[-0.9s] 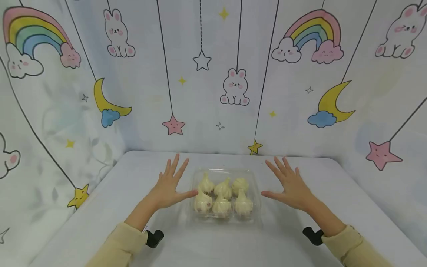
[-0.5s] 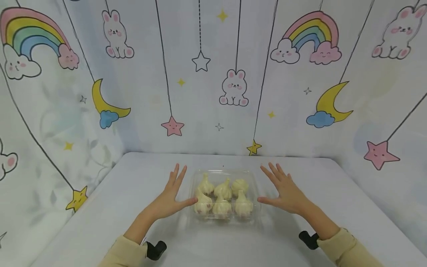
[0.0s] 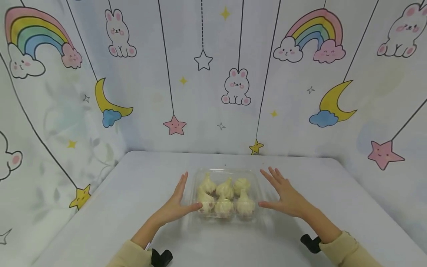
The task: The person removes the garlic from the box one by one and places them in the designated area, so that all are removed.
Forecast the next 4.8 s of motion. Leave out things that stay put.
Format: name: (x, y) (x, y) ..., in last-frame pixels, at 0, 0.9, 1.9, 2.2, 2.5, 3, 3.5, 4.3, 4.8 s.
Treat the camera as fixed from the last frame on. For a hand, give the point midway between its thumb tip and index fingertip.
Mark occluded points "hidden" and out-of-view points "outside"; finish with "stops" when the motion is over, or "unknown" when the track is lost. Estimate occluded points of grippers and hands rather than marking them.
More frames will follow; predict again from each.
left hand: (195, 188) (198, 193) (202, 197) (202, 197) (202, 198) (202, 198) (202, 197) (201, 194) (200, 193)
right hand: (262, 187) (256, 195) (251, 199) (251, 198) (251, 197) (252, 196) (253, 194) (252, 191) (252, 188)

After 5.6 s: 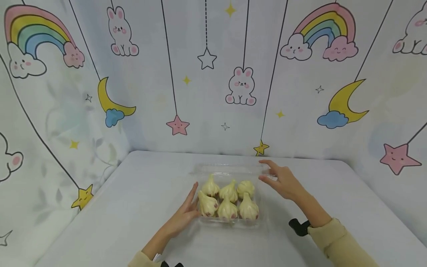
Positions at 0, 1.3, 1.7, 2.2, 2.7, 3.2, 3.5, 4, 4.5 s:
right hand: (262, 170) (258, 169) (257, 172) (258, 172) (257, 173) (250, 178) (245, 181) (231, 183) (215, 184)

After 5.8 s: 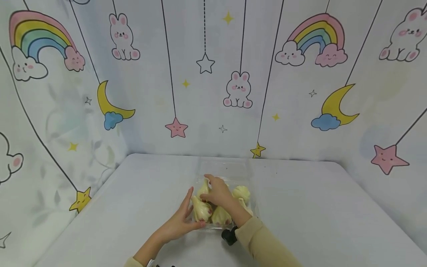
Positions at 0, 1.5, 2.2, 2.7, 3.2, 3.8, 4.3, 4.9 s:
cream garlic bulb: (204, 190) (204, 186) (212, 182) (217, 180) (230, 176) (242, 175) (250, 176) (257, 179)
right hand: (203, 186) (203, 182) (212, 179) (218, 176) (231, 173) (243, 172) (251, 172) (259, 176)

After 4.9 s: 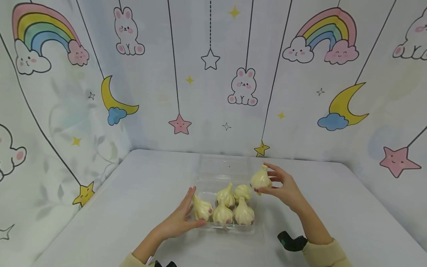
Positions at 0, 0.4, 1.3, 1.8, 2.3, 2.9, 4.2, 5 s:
cream garlic bulb: (261, 179) (266, 183) (271, 186) (271, 189) stops
right hand: (263, 176) (269, 178) (274, 183) (273, 186) (275, 188) (278, 186) (265, 181) (248, 183)

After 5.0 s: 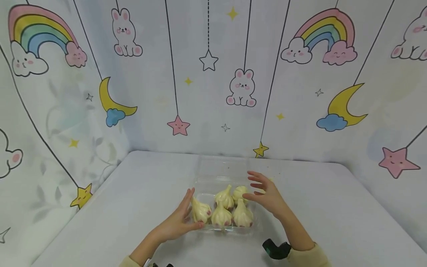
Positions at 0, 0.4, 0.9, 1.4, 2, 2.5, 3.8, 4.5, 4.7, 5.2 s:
cream garlic bulb: (225, 199) (225, 199) (225, 199) (225, 199) (222, 197) (220, 197) (220, 192) (232, 187) (237, 187) (249, 184)
right hand: (247, 184) (240, 184) (232, 186) (227, 189) (221, 190) (217, 186) (220, 187) (233, 183) (238, 183) (250, 182)

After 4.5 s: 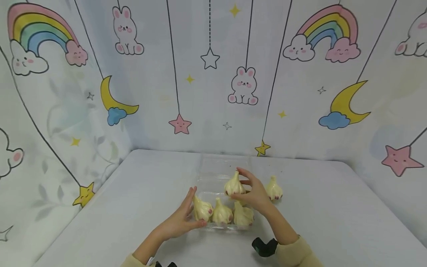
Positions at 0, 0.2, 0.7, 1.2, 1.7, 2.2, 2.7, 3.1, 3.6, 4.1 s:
cream garlic bulb: (234, 185) (240, 186) (251, 183) (265, 180) (273, 177) (283, 178) (287, 179) (290, 181) (292, 185) (292, 190)
right hand: (235, 182) (240, 182) (253, 181) (268, 176) (277, 173) (287, 173) (292, 174) (296, 177) (298, 182) (298, 187)

